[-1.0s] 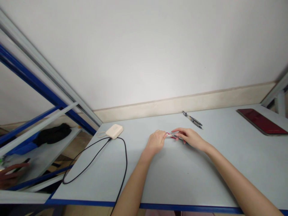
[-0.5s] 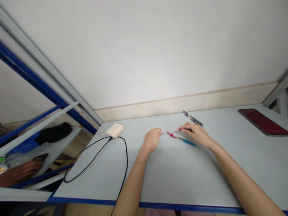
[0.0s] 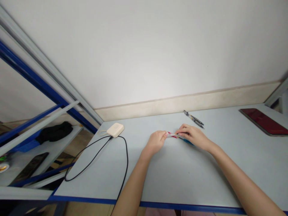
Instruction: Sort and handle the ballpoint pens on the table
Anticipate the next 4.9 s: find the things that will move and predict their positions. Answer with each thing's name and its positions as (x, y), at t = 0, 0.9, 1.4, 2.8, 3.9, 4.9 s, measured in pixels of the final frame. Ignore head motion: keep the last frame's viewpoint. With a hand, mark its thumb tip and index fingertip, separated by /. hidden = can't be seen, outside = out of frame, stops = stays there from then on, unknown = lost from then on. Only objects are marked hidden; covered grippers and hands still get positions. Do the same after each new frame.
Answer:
gray and clear ballpoint pen: (174, 134) (174, 133) (175, 132) (195, 135) (201, 127) (189, 124)
left hand: (167, 133)/(166, 140) (167, 132)/(166, 139) (166, 132)/(165, 140) (172, 136)/(166, 123) (168, 133)/(169, 133) (169, 134)/(169, 136)
right hand: (179, 134)/(175, 135) (182, 132)/(182, 133) (183, 131)/(184, 133) (176, 132)/(179, 137) (210, 114)/(203, 127) (189, 128)/(184, 116)

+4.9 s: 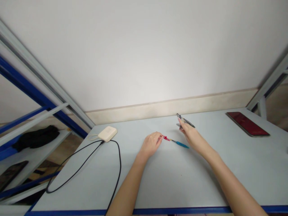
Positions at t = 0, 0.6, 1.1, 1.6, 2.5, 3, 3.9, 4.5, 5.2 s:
gray and clear ballpoint pen: (181, 127) (177, 141) (177, 141) (177, 141) (177, 141) (176, 138) (178, 139) (176, 136) (176, 136)
left hand: (162, 137)/(163, 139) (164, 138)/(164, 138) (164, 139)/(165, 140) (162, 137)/(163, 139) (162, 138)/(159, 136) (152, 131)/(153, 133) (151, 128)/(153, 133) (153, 130)/(154, 134) (155, 132)/(157, 136)
right hand: (181, 131)/(177, 119) (194, 136)/(182, 131) unknown

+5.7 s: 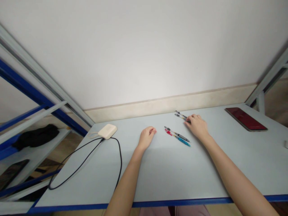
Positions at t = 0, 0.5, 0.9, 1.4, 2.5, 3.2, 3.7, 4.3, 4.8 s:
gray and clear ballpoint pen: (185, 119) (184, 120) (167, 130) (166, 133) (166, 135) (167, 136) (182, 124) (167, 136) (169, 134)
left hand: (155, 129)/(156, 133) (155, 129)/(157, 132) (162, 133)/(161, 129) (160, 132)/(159, 137) (162, 134)/(161, 139) (162, 135)/(162, 139) (153, 129)/(152, 136) (162, 135)/(161, 142) (162, 134)/(160, 141)
right hand: (186, 121)/(188, 120) (189, 122)/(190, 122) (170, 130)/(169, 133) (169, 133)/(167, 132) (169, 133)/(165, 129) (169, 135)/(165, 131) (180, 124)/(177, 125) (172, 135)/(166, 130) (174, 133)/(172, 132)

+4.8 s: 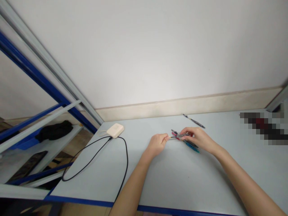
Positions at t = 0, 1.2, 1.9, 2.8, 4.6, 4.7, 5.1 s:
gray and clear ballpoint pen: (176, 137) (176, 134) (174, 134) (182, 137) (186, 137) stops
left hand: (169, 137)/(167, 144) (172, 136)/(170, 130) (169, 134)/(170, 134) (172, 137)/(174, 133) (166, 130)/(166, 132) stops
right hand: (182, 138)/(180, 136) (178, 132)/(179, 135) (180, 131)/(180, 136) (173, 137)/(170, 130) unknown

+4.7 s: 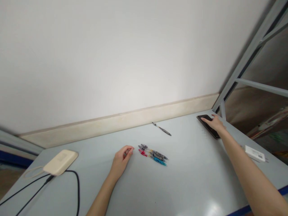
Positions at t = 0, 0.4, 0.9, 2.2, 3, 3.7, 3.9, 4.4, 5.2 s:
dark gray ballpoint pen: (162, 129) (162, 129) (162, 129) (162, 129) (162, 129) (162, 129) (161, 129) (152, 154) (141, 156)
dark smartphone: hidden (211, 126) (206, 136) (205, 136) (206, 136) (208, 133) stops
left hand: (133, 150)/(134, 150) (133, 150)/(134, 151) (133, 150)/(135, 151) (134, 150)/(135, 151) (134, 151)/(135, 153) (134, 152)/(136, 153) (131, 152)/(134, 149) (129, 156)/(133, 149) (132, 157)/(135, 160)

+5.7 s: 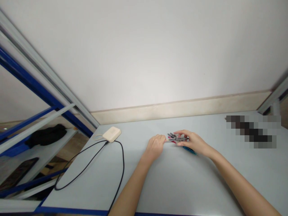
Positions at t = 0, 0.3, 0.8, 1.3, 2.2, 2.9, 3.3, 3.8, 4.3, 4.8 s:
dark gray ballpoint pen: (173, 140) (173, 141) (173, 143) (173, 143) (172, 142) (174, 141) (175, 141) (174, 139) (174, 139) (182, 143)
left hand: (166, 140)/(165, 142) (167, 140)/(166, 143) (168, 141)/(167, 144) (168, 142)/(166, 145) (167, 141)/(166, 144) (168, 141)/(166, 143) (168, 141)/(166, 143) (167, 138)/(169, 136) (169, 141)/(170, 141) (174, 146)/(176, 145)
right hand: (178, 141)/(174, 136) (178, 142)/(175, 136) (178, 141)/(172, 136) (178, 146)/(173, 141) (180, 142)/(176, 142) (181, 140)/(179, 140) (180, 142)/(178, 139) (180, 138)/(179, 139) (182, 137)/(180, 139) (172, 145)/(168, 138)

